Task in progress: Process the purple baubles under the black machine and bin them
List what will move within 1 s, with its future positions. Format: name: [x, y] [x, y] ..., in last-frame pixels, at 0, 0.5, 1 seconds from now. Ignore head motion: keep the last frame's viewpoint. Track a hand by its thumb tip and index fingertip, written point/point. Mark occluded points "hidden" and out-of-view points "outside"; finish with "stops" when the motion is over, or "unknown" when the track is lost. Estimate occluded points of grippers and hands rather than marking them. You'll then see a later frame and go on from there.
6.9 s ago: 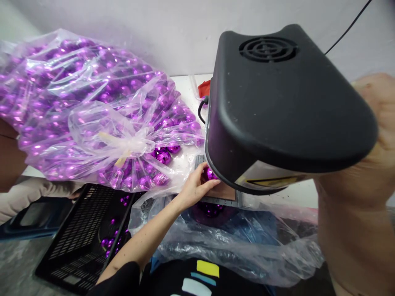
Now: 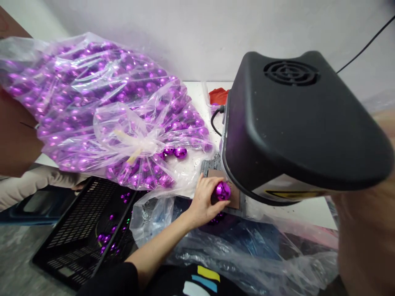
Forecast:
purple faceted bauble: [181, 152] [182, 152] [216, 178]
left hand: [228, 203]/[227, 183] [183, 158]/[187, 149] [222, 184]/[218, 170]

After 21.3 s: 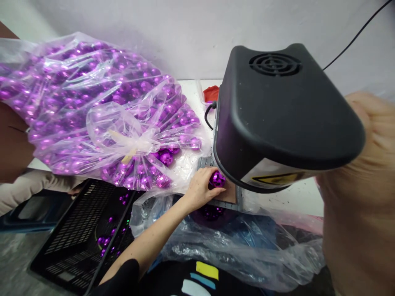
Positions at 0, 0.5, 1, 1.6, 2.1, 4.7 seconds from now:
purple faceted bauble: [217, 179] [221, 182] [220, 181] [220, 180] [220, 180] [200, 173]
red machine lever handle: hidden hidden [350, 200] [302, 224] [276, 214] hidden
left hand: [225, 189]/[222, 172] [228, 187]/[226, 176] [230, 187]/[226, 177] [231, 188]/[226, 175] [230, 188]/[225, 175] [194, 165]/[202, 162]
right hand: [326, 102]/[313, 135] [322, 108]/[314, 135] [313, 186]/[303, 177] [278, 208]/[277, 210] [260, 200]/[262, 200] unknown

